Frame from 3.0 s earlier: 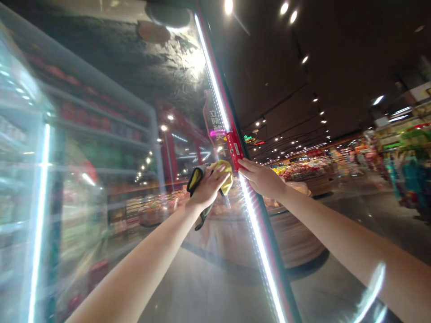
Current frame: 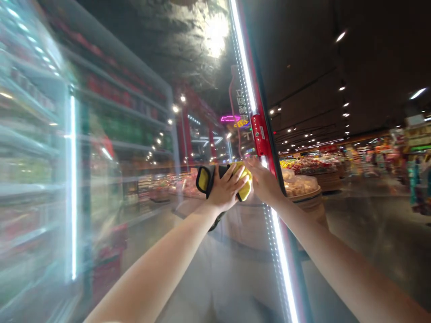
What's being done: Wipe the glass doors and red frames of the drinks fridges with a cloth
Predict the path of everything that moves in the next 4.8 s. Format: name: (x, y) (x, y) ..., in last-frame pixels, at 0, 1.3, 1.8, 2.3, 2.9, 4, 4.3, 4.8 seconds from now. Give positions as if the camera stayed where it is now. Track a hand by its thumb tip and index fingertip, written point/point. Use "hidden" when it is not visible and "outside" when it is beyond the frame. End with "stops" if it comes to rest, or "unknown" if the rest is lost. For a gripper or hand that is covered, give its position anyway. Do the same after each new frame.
yellow and dark grey cleaning cloth: (225, 184) (164, 203) (143, 212) (115, 211) (78, 209) outside (6, 248) outside
left hand: (238, 191)/(246, 175) (184, 205)/(189, 184) (161, 213)/(169, 191) (135, 212)/(142, 188) (101, 209)/(105, 185) (33, 210)/(24, 189) (40, 238)/(38, 213) outside
right hand: (256, 177)/(241, 162) (210, 192)/(198, 182) (191, 201)/(178, 189) (172, 202)/(164, 189) (164, 206)/(155, 192) (116, 224)/(106, 208) stops

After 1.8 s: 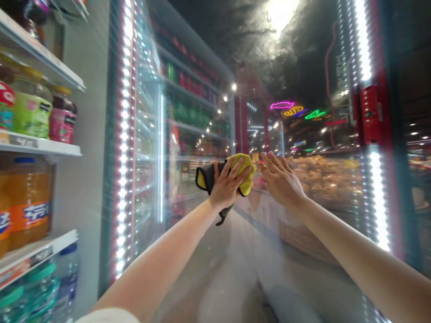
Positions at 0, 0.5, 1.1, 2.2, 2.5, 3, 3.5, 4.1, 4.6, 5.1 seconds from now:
yellow and dark grey cleaning cloth: (227, 179) (207, 174) (186, 168) (148, 169) (152, 184) (115, 186) (116, 207) (142, 199) (164, 195) (174, 201)
left hand: (240, 183)/(248, 165) (220, 177)/(227, 159) (198, 170)/(201, 152) (162, 164)/(158, 149) (165, 183)/(164, 166) (129, 180)/(133, 166) (133, 199)/(132, 185) (156, 193)/(158, 181) (177, 189)/(179, 176) (191, 198)/(193, 182)
right hand: (268, 177)/(256, 164) (253, 174)/(245, 162) (246, 177)/(238, 164) (208, 184)/(201, 170) (207, 184)/(201, 171) (208, 184)/(201, 171) (208, 184)/(202, 171) (210, 183)/(201, 173) (214, 186)/(202, 173) (229, 187)/(215, 175)

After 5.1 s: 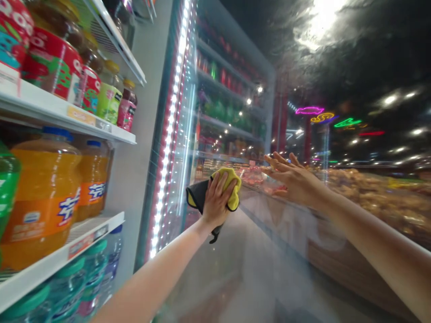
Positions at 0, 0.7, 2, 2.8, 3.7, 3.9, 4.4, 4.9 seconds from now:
yellow and dark grey cleaning cloth: (215, 195) (228, 181) (301, 181) (330, 187) (410, 210) (407, 181) outside outside
left hand: (232, 194)/(236, 179) (247, 177)/(247, 160) (324, 187)/(338, 165) (357, 197)/(380, 174) outside outside outside outside
right hand: (276, 189)/(261, 173) (300, 194)/(286, 183) (372, 212)/(349, 194) outside/(419, 206) outside outside outside outside

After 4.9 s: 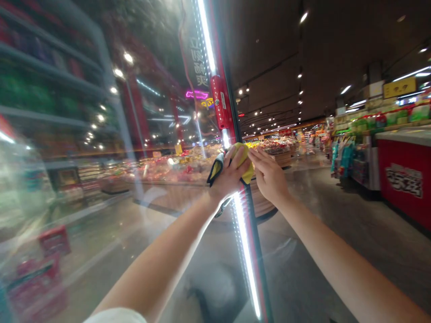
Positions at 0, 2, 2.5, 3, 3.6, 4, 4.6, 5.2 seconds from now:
yellow and dark grey cleaning cloth: (232, 168) hidden (197, 197) (174, 205) (148, 209) (136, 219) (65, 226) outside
right hand: (256, 166)/(242, 151) (248, 213)/(238, 197) (231, 192)/(218, 174) (231, 195)/(218, 179) (206, 197)/(192, 185) (188, 206)/(171, 194) (175, 216)/(158, 202) (165, 220)/(149, 209)

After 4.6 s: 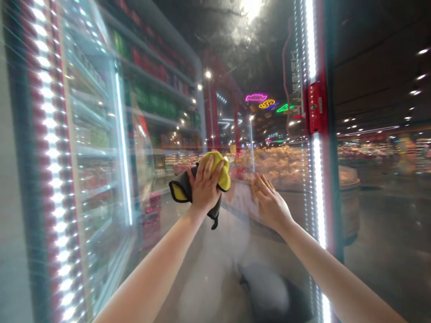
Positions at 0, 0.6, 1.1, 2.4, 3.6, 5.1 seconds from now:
yellow and dark grey cleaning cloth: (202, 182) (170, 197) (163, 207) (116, 213) (62, 226) (95, 242)
left hand: (221, 184)/(224, 166) (191, 191)/(189, 174) (181, 201)/(180, 183) (135, 205)/(128, 188) (88, 218)/(86, 200) (117, 226)/(103, 213)
right hand: (261, 196)/(249, 182) (255, 197)/(244, 185) (225, 203)/(212, 192) (194, 207)/(182, 197) stops

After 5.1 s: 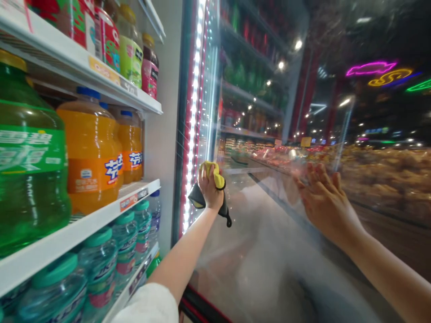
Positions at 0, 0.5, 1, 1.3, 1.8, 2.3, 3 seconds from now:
yellow and dark grey cleaning cloth: (209, 189) (239, 188) (258, 196) (258, 219) (281, 228) (305, 229) (345, 220)
left hand: (222, 183)/(215, 169) (251, 185)/(245, 168) (272, 196)/(270, 178) (276, 219)/(283, 204) (302, 231)/(314, 216) (329, 235)/(344, 220) (371, 229)/(382, 204)
right hand: (305, 193)/(292, 179) (326, 211)/(307, 196) (360, 231)/(338, 211) (388, 236)/(362, 214) (426, 247)/(395, 221) outside outside

